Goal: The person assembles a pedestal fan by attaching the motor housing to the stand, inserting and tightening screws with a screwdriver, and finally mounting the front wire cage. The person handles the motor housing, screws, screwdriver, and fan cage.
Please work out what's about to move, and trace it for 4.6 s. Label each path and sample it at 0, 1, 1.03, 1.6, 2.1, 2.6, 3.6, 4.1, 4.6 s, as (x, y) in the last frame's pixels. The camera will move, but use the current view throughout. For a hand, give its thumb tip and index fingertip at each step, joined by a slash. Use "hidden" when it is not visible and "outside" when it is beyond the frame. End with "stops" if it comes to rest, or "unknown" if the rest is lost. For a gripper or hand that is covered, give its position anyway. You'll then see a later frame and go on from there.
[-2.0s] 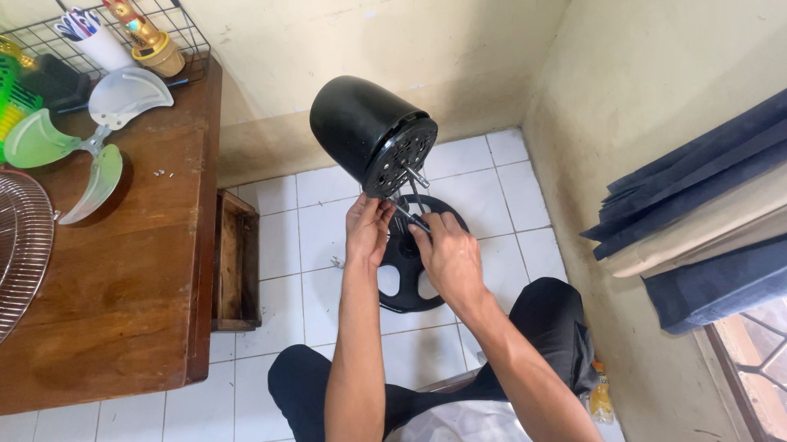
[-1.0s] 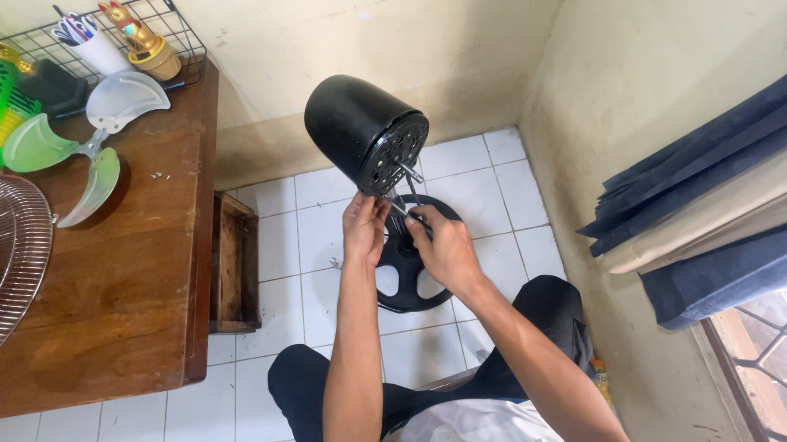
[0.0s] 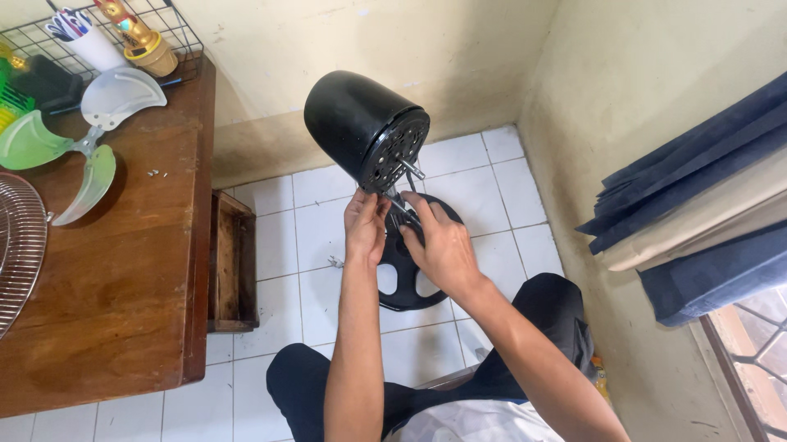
black-handled screwdriver: (407, 211) (405, 213) (406, 212) (482, 203) (443, 115) (424, 157) (410, 161) stops
left hand: (374, 191)/(378, 183) (377, 192)/(380, 186) (377, 191)/(380, 185) (363, 178)/(329, 162) (413, 136)/(390, 96) (389, 156)/(375, 120) (382, 159)/(334, 121) (373, 162)/(340, 140) (386, 159)/(368, 116)
right hand: (407, 229)/(407, 195) (406, 218)/(401, 198) (406, 219)/(401, 198) (472, 209)/(474, 198) (417, 110)/(405, 90) (394, 143)/(390, 114) (380, 142)/(376, 121) (379, 148)/(378, 126) (379, 147)/(374, 127)

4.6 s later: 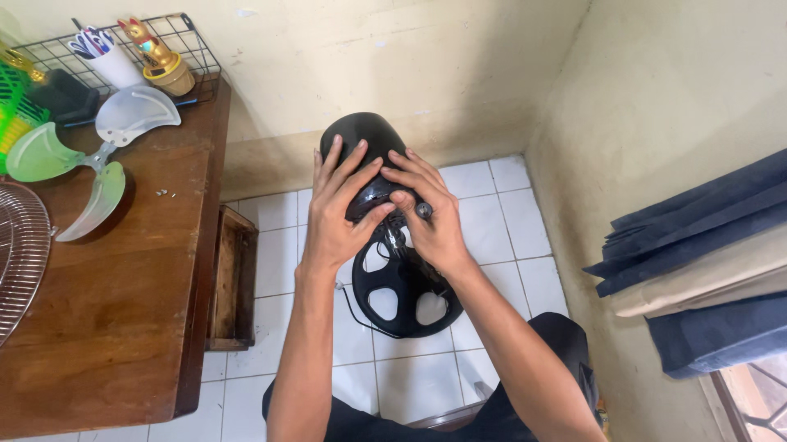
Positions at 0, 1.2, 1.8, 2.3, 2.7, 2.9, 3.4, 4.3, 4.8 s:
black-handled screwdriver: (423, 209) (444, 208) (444, 229) (433, 230) (439, 218) (441, 219) (428, 233) (462, 294) (436, 294)
left hand: (397, 204)/(381, 161) (378, 189)/(366, 162) (398, 210)/(394, 175) (397, 207)/(396, 177) (397, 200)/(391, 176) (400, 199)/(392, 172) (401, 195)/(392, 171) (382, 277)/(365, 260) (435, 313)/(432, 294)
right hand: (390, 193)/(386, 172) (412, 192)/(402, 171) (419, 215)/(415, 195) (413, 213)/(404, 193) (416, 206)/(405, 190) (417, 209)/(408, 190) (409, 231)/(403, 207) (433, 303)/(439, 283) (430, 316)/(436, 276)

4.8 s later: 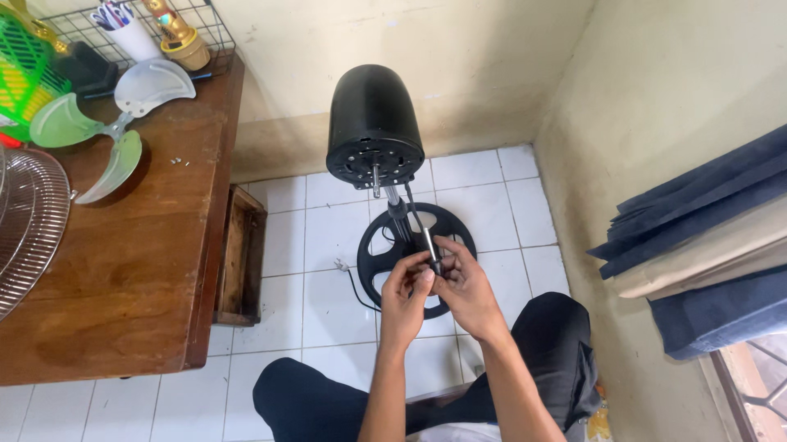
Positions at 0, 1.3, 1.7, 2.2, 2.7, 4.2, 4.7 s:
black-handled screwdriver: (434, 255) (337, 249) (251, 251) (171, 239) (166, 230) (167, 242) (167, 242)
small silver screw: (188, 162) (188, 162) (188, 162) (188, 162) (188, 162) (267, 230) (354, 252)
left hand: (432, 273)/(431, 257) (272, 270)/(270, 257) (238, 263)/(238, 248) (157, 225)/(158, 229) (167, 222)/(162, 224) (133, 228)/(138, 230) (109, 238)/(103, 233)
right hand: (427, 276)/(435, 239) (336, 265)/(334, 250) (253, 267)/(249, 239) (204, 229)/(203, 215) (205, 168)/(202, 162) (272, 233)/(274, 232) (358, 255)/(355, 258)

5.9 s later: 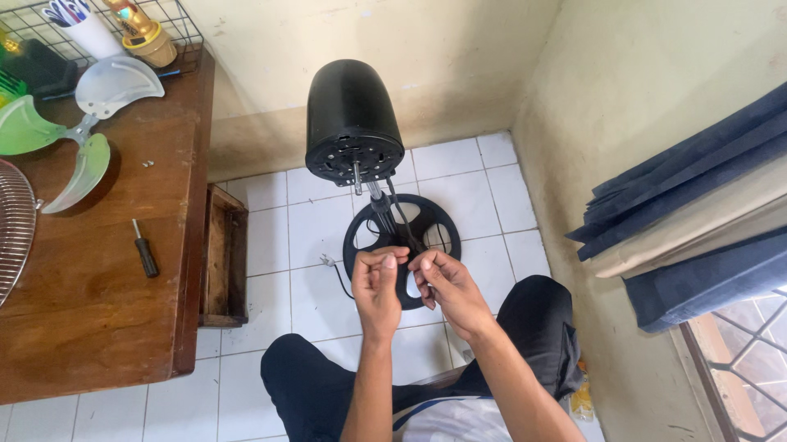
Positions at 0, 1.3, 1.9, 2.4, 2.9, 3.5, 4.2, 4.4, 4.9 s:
black fan motor housing: (352, 122) (343, 113) (360, 118) (353, 115) (357, 117) (362, 115) (359, 109) stops
left hand: (393, 260)/(394, 260) (360, 163)/(344, 151) (370, 183)/(326, 161) (387, 185)/(322, 150) (376, 189)/(321, 145) (380, 180)/(337, 151) (388, 179)/(331, 145) (387, 176)/(334, 138) (379, 169)/(344, 132)
right hand: (424, 260)/(415, 272) (374, 181)/(383, 155) (389, 186)/(407, 138) (389, 170)/(371, 143) (374, 189)/(357, 168) (377, 190)/(353, 160) (379, 175)/(346, 143) (382, 168)/(338, 134) (378, 172)/(341, 104)

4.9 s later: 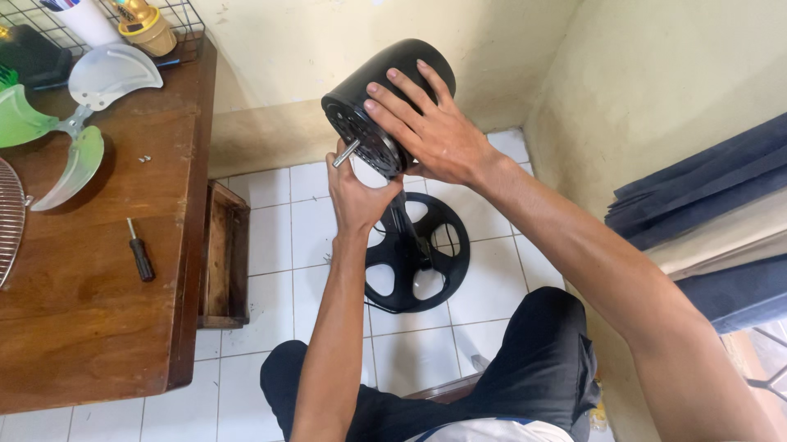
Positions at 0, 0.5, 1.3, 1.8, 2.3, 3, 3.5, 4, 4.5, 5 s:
black fan motor housing: (387, 106) (399, 108) (408, 119) (410, 119) (399, 112) (400, 116) (395, 108) stops
left hand: (400, 175)/(364, 134) (405, 176)/(364, 134) (416, 178)/(363, 131) (421, 173)/(380, 137) (415, 183)/(395, 167) (426, 169)/(372, 152) (428, 164)/(361, 159) (415, 195)/(361, 181) (378, 243)/(374, 222) (386, 255)/(382, 228)
right hand: (400, 178)/(365, 104) (402, 178)/(379, 102) (409, 189)/(372, 95) (405, 189)/(374, 89) (386, 180)/(429, 69) (416, 170)/(422, 79) (428, 160)/(412, 66) (430, 154)/(406, 63) (428, 156)/(438, 47) (421, 268)/(423, 257)

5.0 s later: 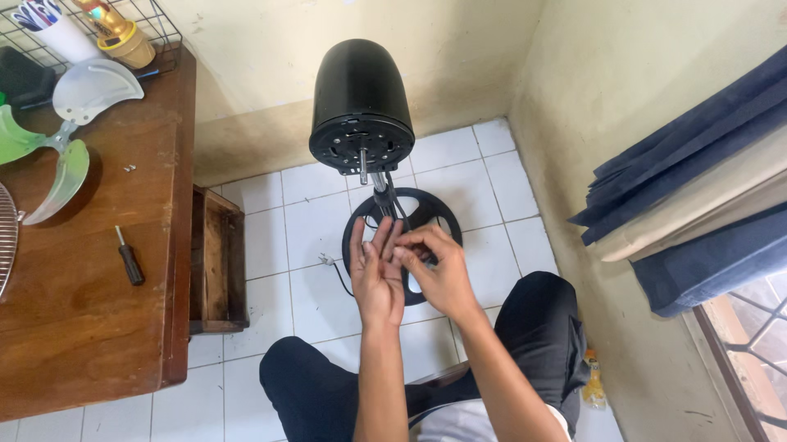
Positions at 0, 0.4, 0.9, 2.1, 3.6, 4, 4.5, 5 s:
small silver screw: (396, 250) (402, 263) (409, 260) hidden hidden hidden hidden hidden
left hand: (367, 243)/(363, 219) (388, 252)/(386, 224) (405, 261)/(408, 252) (386, 179)/(349, 129) (387, 162)/(373, 143) (389, 162)/(375, 145) (387, 162)/(373, 143) (385, 161)/(363, 139)
right hand: (400, 252)/(401, 242) (407, 268)/(407, 258) (416, 263)/(418, 258) (402, 178)/(407, 177) (405, 172)/(409, 175) (408, 169)/(406, 175) (404, 169)/(403, 175) (401, 171)/(403, 173)

